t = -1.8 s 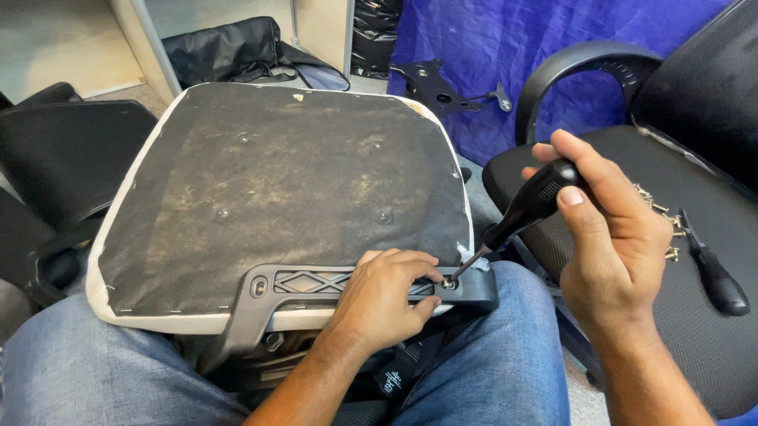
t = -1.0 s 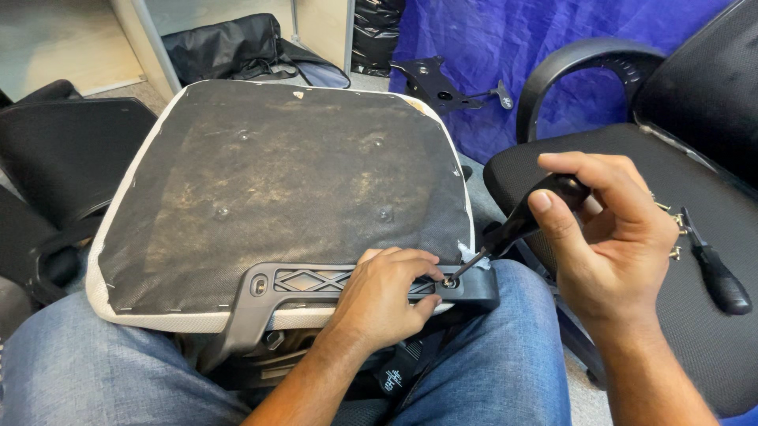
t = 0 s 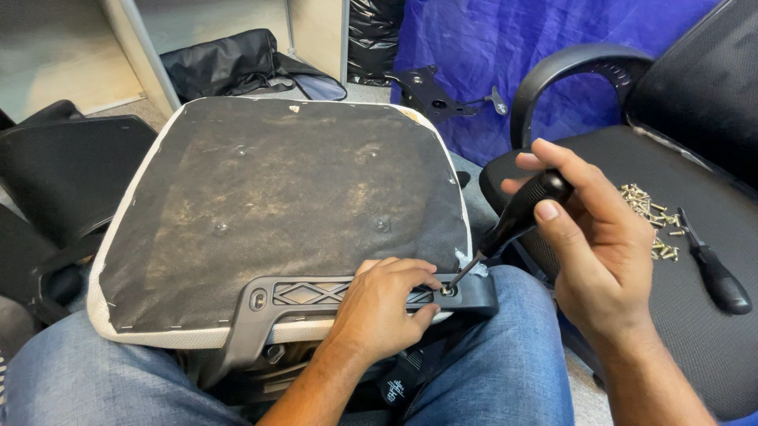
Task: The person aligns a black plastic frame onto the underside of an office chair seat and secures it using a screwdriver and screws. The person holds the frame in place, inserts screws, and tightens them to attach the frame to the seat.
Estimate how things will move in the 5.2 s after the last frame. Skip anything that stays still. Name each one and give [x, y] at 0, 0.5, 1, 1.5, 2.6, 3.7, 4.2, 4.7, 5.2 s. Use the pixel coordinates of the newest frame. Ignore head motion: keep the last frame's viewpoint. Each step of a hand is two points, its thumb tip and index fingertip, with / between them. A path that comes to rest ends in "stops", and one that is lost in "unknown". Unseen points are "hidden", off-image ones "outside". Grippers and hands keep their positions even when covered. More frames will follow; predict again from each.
right hand: [541, 208]/[538, 155] [541, 206]/[545, 147] [543, 207]/[541, 146] [532, 212]/[537, 154] [545, 208]/[539, 152] [529, 208]/[530, 170] [529, 211]/[532, 176] [552, 205]/[536, 157] [552, 207]/[542, 147]

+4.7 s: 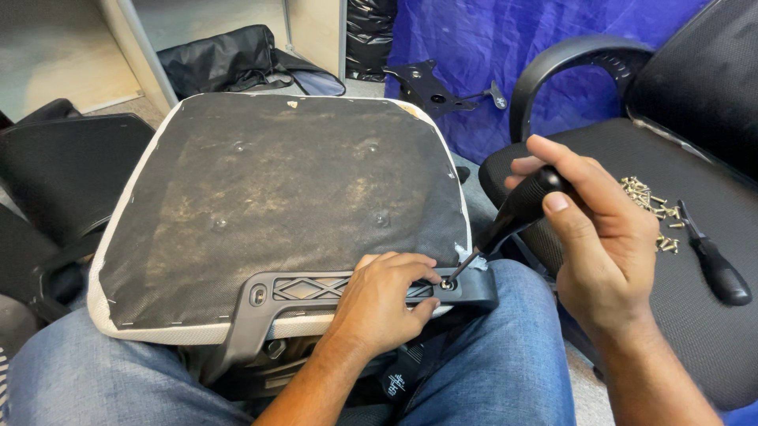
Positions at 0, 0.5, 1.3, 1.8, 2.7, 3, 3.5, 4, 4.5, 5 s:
right hand: [550, 196]/[535, 148] [550, 198]/[540, 137] [528, 211]/[527, 154] [531, 209]/[535, 145] [527, 198]/[534, 155] [523, 194]/[533, 152] [545, 197]/[533, 147] [547, 191]/[539, 148] [541, 184]/[540, 152] [538, 188]/[543, 154]

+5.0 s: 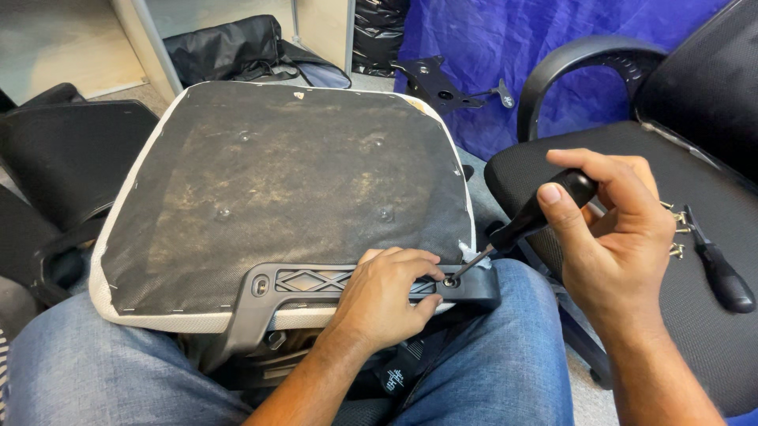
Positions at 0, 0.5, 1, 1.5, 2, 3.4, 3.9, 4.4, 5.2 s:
left hand: [436, 300]/[438, 283] [436, 300]/[436, 282] [436, 300]/[436, 282] [437, 301]/[436, 283] [437, 301]/[436, 283] [436, 300]/[437, 283] [437, 299]/[436, 282] [437, 299]/[437, 282] [436, 309]/[439, 268]
right hand: [549, 188]/[556, 154] [545, 192]/[550, 149] [559, 192]/[554, 139] [554, 198]/[548, 145] [531, 200]/[549, 159] [535, 204]/[540, 172] [551, 204]/[539, 155] [536, 199]/[540, 156] [537, 204]/[539, 148]

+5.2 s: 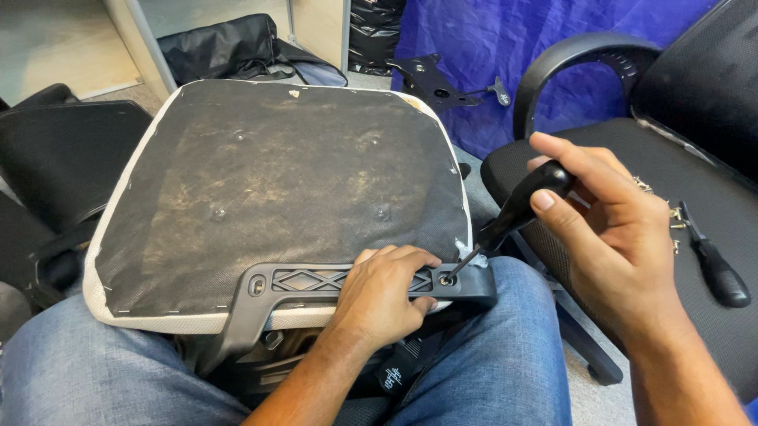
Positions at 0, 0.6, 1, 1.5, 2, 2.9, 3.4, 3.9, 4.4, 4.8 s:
right hand: [534, 200]/[536, 145] [515, 205]/[526, 157] [517, 213]/[518, 151] [528, 197]/[530, 158] [517, 204]/[529, 163] [515, 206]/[533, 160] [523, 218]/[524, 155] [526, 209]/[535, 163] [514, 227]/[519, 166] [515, 213]/[533, 170]

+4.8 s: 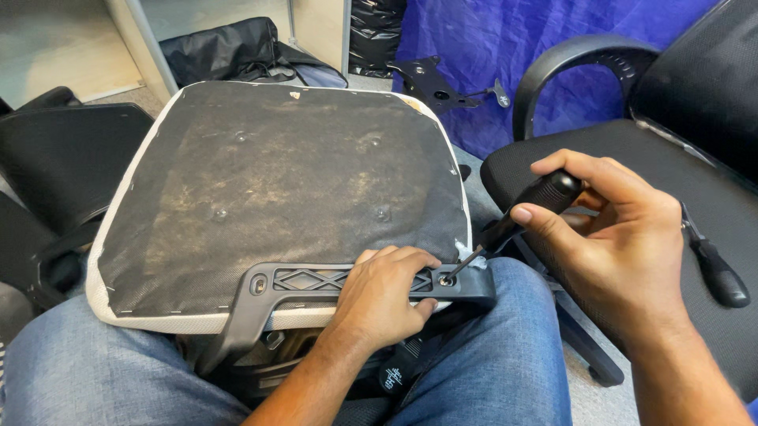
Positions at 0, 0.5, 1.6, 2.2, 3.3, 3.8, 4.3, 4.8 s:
left hand: [432, 306]/[436, 267] [433, 306]/[436, 266] [434, 306]/[436, 268] [433, 306]/[435, 268] [509, 273]/[497, 223] [544, 264]/[526, 253] [535, 284]/[525, 268] [543, 267]/[556, 240]
right hand: [516, 212]/[533, 170] [520, 217]/[520, 153] [535, 208]/[537, 147] [532, 201]/[557, 161] [521, 213]/[531, 165] [508, 220]/[524, 170] [530, 218]/[516, 177] [529, 209]/[530, 175]

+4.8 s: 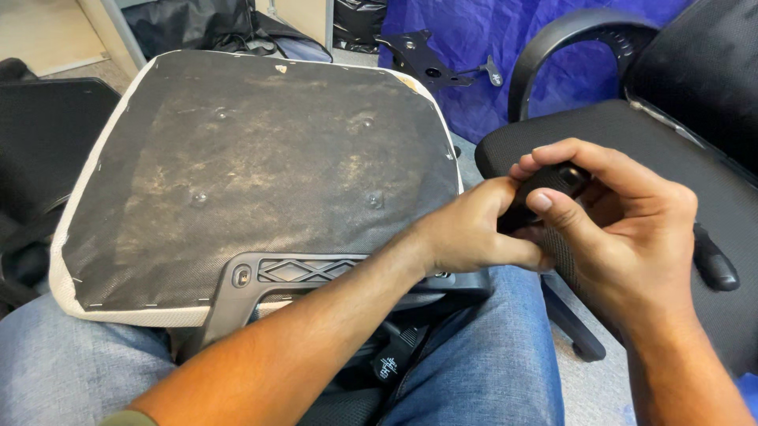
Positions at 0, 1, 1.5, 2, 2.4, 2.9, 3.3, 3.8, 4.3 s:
black-handled screwdriver: [515, 214] [514, 213] [510, 232] [507, 236] [508, 238] [519, 238] [534, 251] [599, 230] [601, 220]
small metal screw: hidden [438, 275] hidden hidden hidden [439, 273] [444, 260] stops
left hand: [543, 255]/[556, 226] [553, 240]/[550, 233] [541, 248]/[529, 246] [545, 275]/[538, 260] [515, 288]/[527, 249] [393, 313]/[395, 252] [394, 301]/[390, 253] [403, 289]/[397, 243] [410, 287]/[400, 241]
right hand: [533, 194]/[535, 158] [530, 197]/[543, 154] [539, 227]/[531, 164] [532, 247]/[537, 186] [551, 241]/[553, 187] [548, 236]/[565, 188] [560, 224]/[591, 210] [665, 205]/[669, 202] [619, 251]/[655, 252]

